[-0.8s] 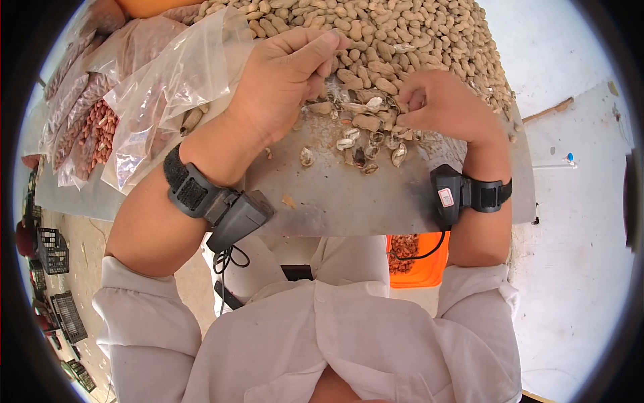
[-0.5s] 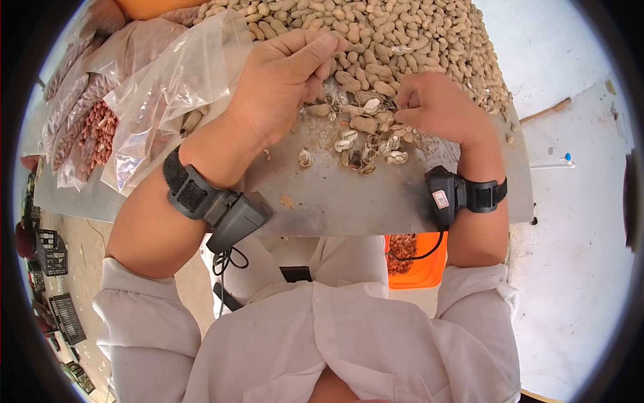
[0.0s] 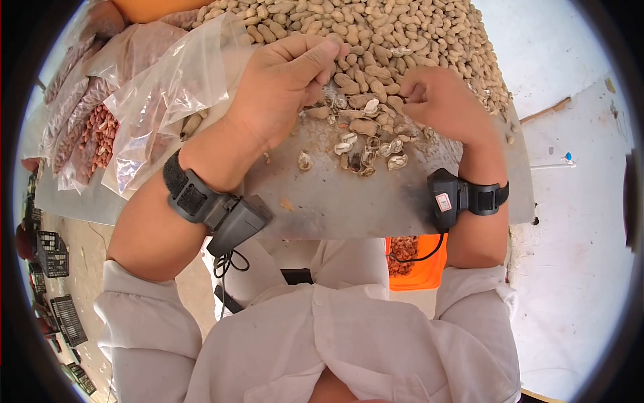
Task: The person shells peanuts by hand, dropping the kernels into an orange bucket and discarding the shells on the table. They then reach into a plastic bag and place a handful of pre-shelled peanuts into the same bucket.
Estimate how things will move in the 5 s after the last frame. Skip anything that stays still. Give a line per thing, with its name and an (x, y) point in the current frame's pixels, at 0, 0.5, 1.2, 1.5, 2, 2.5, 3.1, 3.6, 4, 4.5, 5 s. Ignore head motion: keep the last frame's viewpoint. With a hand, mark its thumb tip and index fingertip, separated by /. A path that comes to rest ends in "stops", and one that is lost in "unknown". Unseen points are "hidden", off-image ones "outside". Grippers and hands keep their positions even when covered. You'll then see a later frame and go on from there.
tan peanut pod: (397, 104) (367, 63) (359, 74) (359, 92) (357, 79) (351, 69) (354, 70) (358, 77) (364, 81) (361, 76) (359, 77)
handful of red peanut kernels: hidden hidden hidden hidden (321, 81) (324, 81) (328, 81) (329, 87) (330, 87) (332, 87) (339, 78)
left hand: (332, 44)/(346, 54) (353, 66)/(361, 62) (357, 61)/(361, 72) (360, 76)/(363, 83) (363, 79)/(365, 94) (357, 67)/(359, 79) (368, 83)/(365, 89) (370, 87)/(365, 98) (375, 95)/(365, 105) (371, 83)/(369, 99) (354, 65)/(361, 79)
right hand: (411, 104)/(412, 92) (382, 69)/(383, 63) (369, 76)/(359, 60) (358, 81)/(348, 73) (358, 84)/(350, 74) (366, 81)/(355, 49) (358, 87)/(351, 58) (364, 106)/(350, 67) (372, 110)/(356, 70) (361, 99)/(353, 62) (356, 94)/(352, 60)

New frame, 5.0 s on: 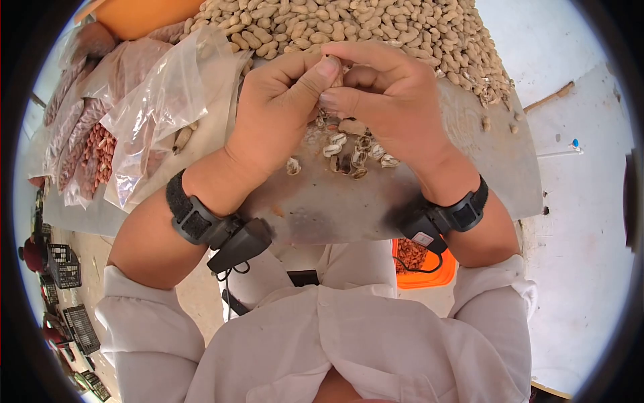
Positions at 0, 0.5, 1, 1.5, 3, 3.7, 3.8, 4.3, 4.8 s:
tan peanut pod: (336, 77) (341, 62) (325, 67) (321, 69) hidden hidden hidden hidden hidden
handful of red peanut kernels: (314, 80) (322, 71) (303, 92) (311, 100) hidden hidden hidden hidden hidden
left hand: (328, 65)/(340, 78) (308, 49)/(333, 63) (303, 65)/(312, 80) (321, 76)/(320, 90) (188, 72)/(179, 69) (254, 195)/(253, 161) (244, 189)/(241, 154) (237, 194)/(232, 165) (231, 196)/(224, 168)
right hand: (333, 94)/(328, 59) (334, 80)/(329, 45) (337, 82)/(326, 54) (337, 81)/(323, 63) (429, 35)/(427, 34) (415, 64)/(407, 54) (422, 76)/(412, 66) (467, 127)/(459, 113) (403, 101)/(387, 90)

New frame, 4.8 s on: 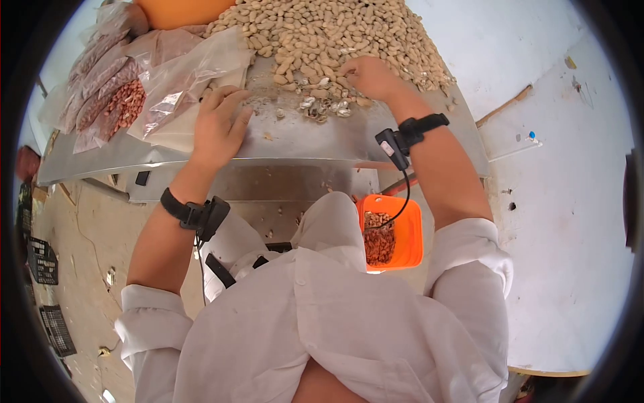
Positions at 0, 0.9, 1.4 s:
left hand: (247, 110)/(246, 94) (239, 110)/(241, 93) (303, 108)/(297, 76)
right hand: (352, 79)/(342, 73) (406, 113)/(409, 112) (358, 104)/(355, 98)

